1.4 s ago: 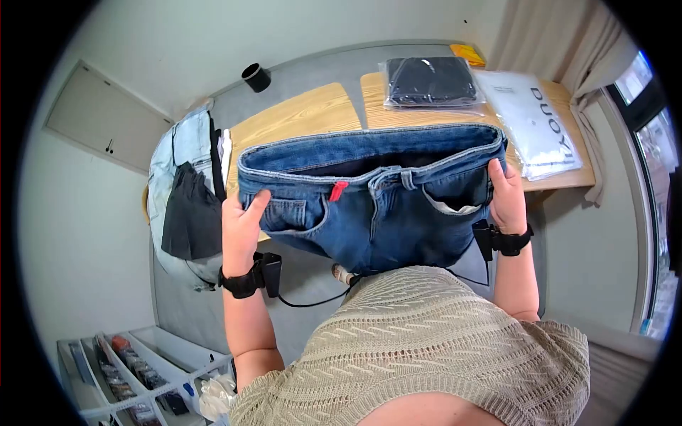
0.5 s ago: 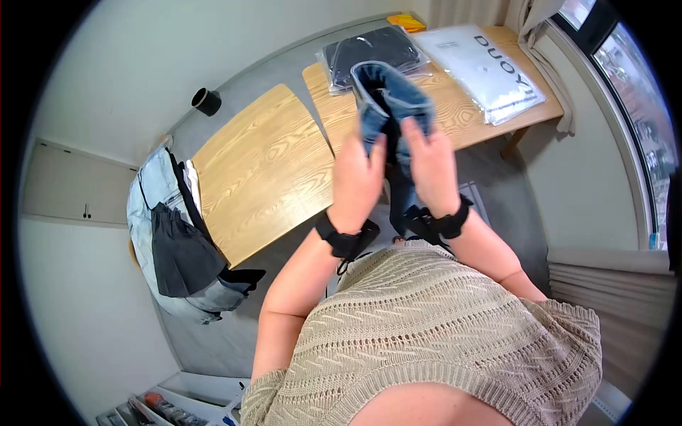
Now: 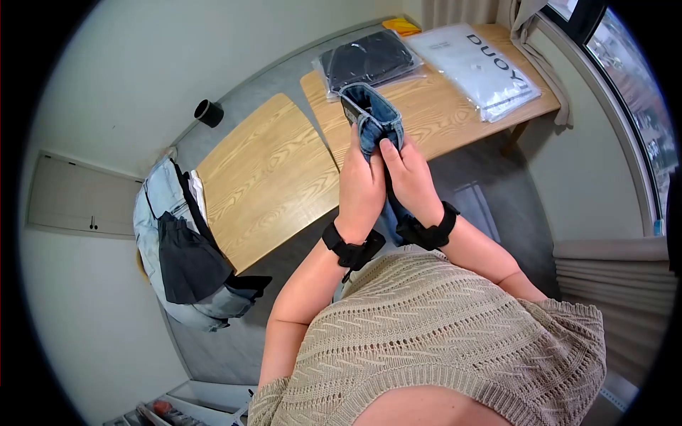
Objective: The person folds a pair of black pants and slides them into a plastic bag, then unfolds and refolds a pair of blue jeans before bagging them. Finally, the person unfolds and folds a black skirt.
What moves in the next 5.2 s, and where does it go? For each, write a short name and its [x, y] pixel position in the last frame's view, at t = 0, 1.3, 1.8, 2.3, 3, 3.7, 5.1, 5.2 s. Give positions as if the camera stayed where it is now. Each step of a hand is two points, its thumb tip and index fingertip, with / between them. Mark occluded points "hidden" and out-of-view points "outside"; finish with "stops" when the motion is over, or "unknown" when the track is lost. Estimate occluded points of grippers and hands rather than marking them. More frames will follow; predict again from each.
blue jeans with red pocket: [378, 133] [407, 164] [385, 155] [349, 161] [335, 207] [342, 181] [311, 162] [312, 162]
left hand: [376, 146]/[367, 121] [386, 153]/[382, 130] [376, 131]/[367, 105] [260, 106]/[258, 86] [87, 170]/[97, 159] [102, 229]/[88, 230] [285, 221]/[280, 206] [289, 226]/[283, 210]
right hand: [384, 138]/[379, 134] [421, 151]/[419, 124] [419, 200]/[418, 181] [409, 204]/[413, 176] [415, 214]/[411, 206] [475, 187]/[476, 179] [423, 110]/[434, 111] [413, 105]/[426, 110]

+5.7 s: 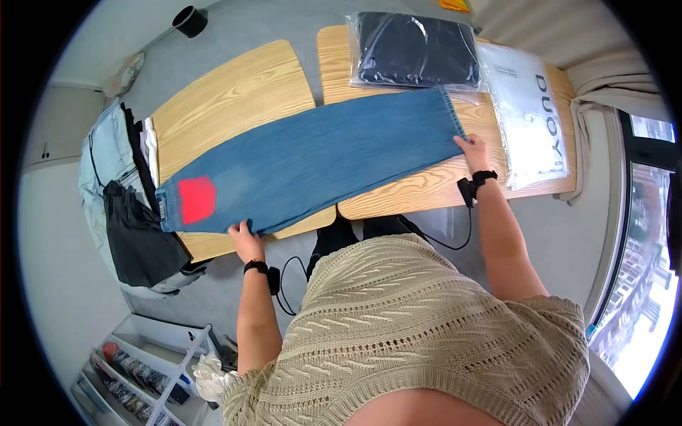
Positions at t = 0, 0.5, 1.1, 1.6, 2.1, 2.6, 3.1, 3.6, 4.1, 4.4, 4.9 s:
blue jeans with red pocket: [314, 158] [331, 170] [323, 176] [297, 179] [301, 175] [302, 179] [299, 176] [299, 175] [289, 179] [291, 177] [295, 177]
left hand: [251, 232]/[246, 218] [286, 238]/[282, 230] [250, 214]/[243, 207] [230, 208]/[218, 192] [284, 238]/[288, 218] [273, 237]/[275, 221] [256, 224]/[254, 216] [258, 203]/[252, 210] [231, 230]/[228, 220] [233, 216]/[228, 216] [265, 219]/[270, 204]
right hand: [453, 135]/[461, 140] [483, 154]/[488, 162] [457, 140]/[469, 128] [355, 166]/[368, 143] [320, 228]/[302, 216] [347, 216]/[333, 201] [355, 198]/[351, 191] [337, 178]/[350, 177] stops

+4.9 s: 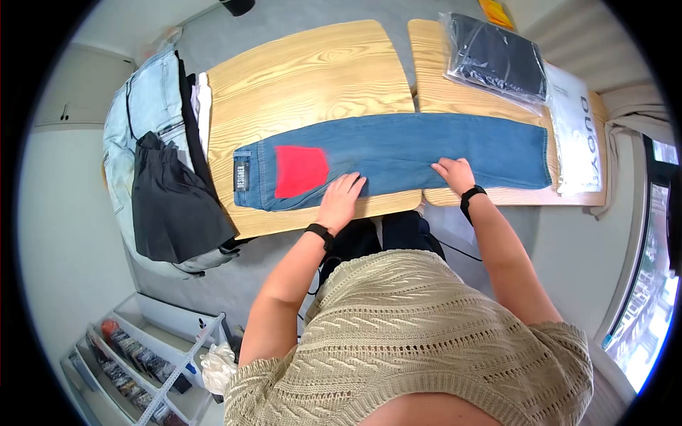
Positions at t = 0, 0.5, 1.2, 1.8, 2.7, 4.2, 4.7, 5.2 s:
blue jeans with red pocket: [389, 153] [418, 151] [446, 149] [444, 145] [382, 153] [391, 150] [444, 147] [445, 148]
left hand: [352, 193]/[361, 177] [372, 184]/[370, 162] [372, 187]/[367, 164] [390, 184]/[383, 159] [384, 189]/[376, 154] [391, 185]/[385, 164] [389, 183]/[386, 159] [350, 195]/[347, 166]
right hand: [432, 164]/[441, 167] [494, 176]/[496, 180] [546, 155]/[537, 157] [554, 160]/[553, 156] [398, 176]/[400, 152] [421, 184]/[416, 163] [562, 150]/[561, 145] [546, 181]/[552, 174]

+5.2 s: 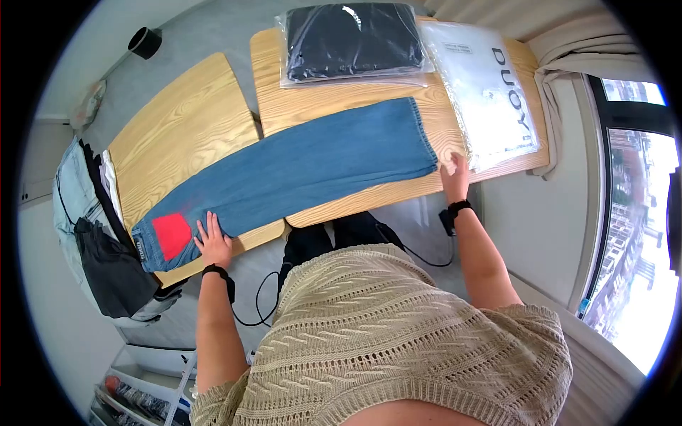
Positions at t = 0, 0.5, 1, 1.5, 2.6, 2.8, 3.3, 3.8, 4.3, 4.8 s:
blue jeans with red pocket: [293, 167] [296, 170] [290, 176] [273, 184] [272, 186] [278, 180] [228, 204] [224, 201] [231, 198] [246, 192]
left hand: [224, 235]/[212, 211] [222, 236]/[213, 211] [222, 234]/[214, 213] [218, 226]/[198, 211] [251, 251]/[250, 224] [268, 248]/[262, 218] [250, 253]/[241, 233] [246, 257]/[241, 237] [233, 200]/[225, 194] [245, 186]/[241, 185]
right hand: [443, 163]/[450, 151] [429, 160]/[425, 149] [425, 156]/[426, 150] [428, 177]/[421, 164] [436, 133]/[434, 133] [449, 123]/[446, 120] [248, 196]/[255, 155] [242, 213]/[227, 195] [316, 177]/[316, 158] [339, 200]/[354, 167]

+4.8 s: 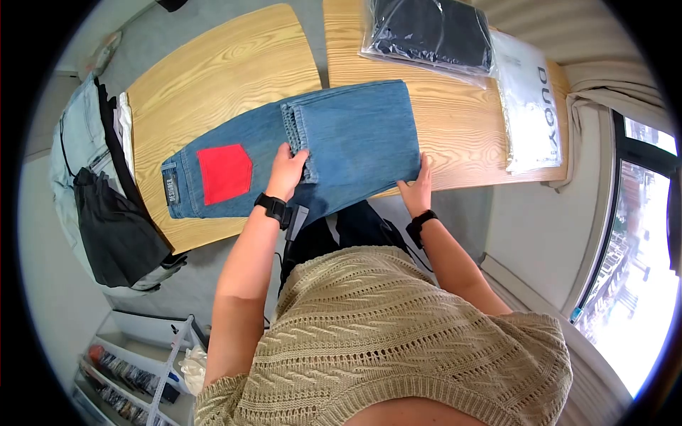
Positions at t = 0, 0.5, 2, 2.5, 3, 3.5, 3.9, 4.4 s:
left hand: [305, 147]/[298, 145] [440, 109]/[441, 106] [278, 184]/[275, 174] [304, 222]/[313, 203] [299, 181]/[290, 180] [297, 192]/[295, 194] [297, 199]/[296, 198] [287, 204]/[281, 199]
right hand: [400, 178]/[422, 149] [410, 157]/[438, 149] [397, 181]/[390, 155] [336, 184]/[323, 156] [345, 152]/[343, 137] [340, 161]/[344, 139] [351, 193]/[346, 178] [351, 182]/[351, 177]

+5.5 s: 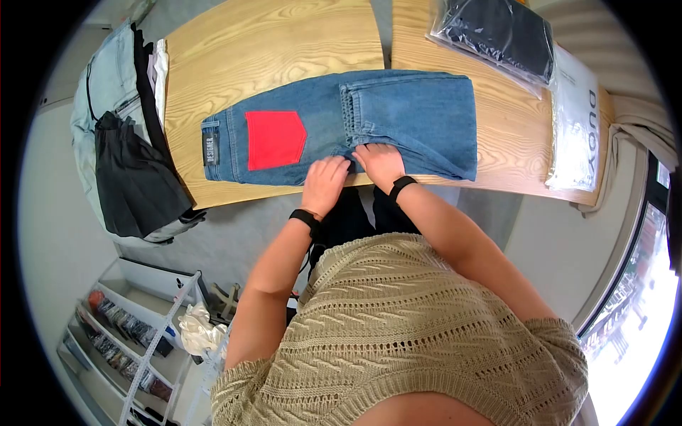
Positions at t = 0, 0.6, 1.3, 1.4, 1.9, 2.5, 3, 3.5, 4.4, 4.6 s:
blue jeans with red pocket: [341, 125] [337, 127] [335, 128] [335, 127] [331, 126] [331, 129] [342, 126] [446, 124] [416, 125] [421, 123]
left hand: [342, 171]/[345, 159] [336, 174]/[347, 157] [335, 174]/[343, 158] [336, 173]/[344, 159] [336, 173]/[344, 159] [218, 162]/[201, 160] [206, 157]/[214, 143] [466, 161]/[470, 141] [376, 183]/[379, 146] [375, 167]/[370, 133]
right hand: [354, 153]/[364, 152] [385, 137]/[385, 122] [360, 166]/[359, 135] [366, 115]/[367, 98] [358, 91]/[362, 72] [347, 160]/[346, 135] [349, 161]/[349, 136] [352, 163]/[351, 149] [468, 140]/[464, 141] [471, 128]/[460, 124]

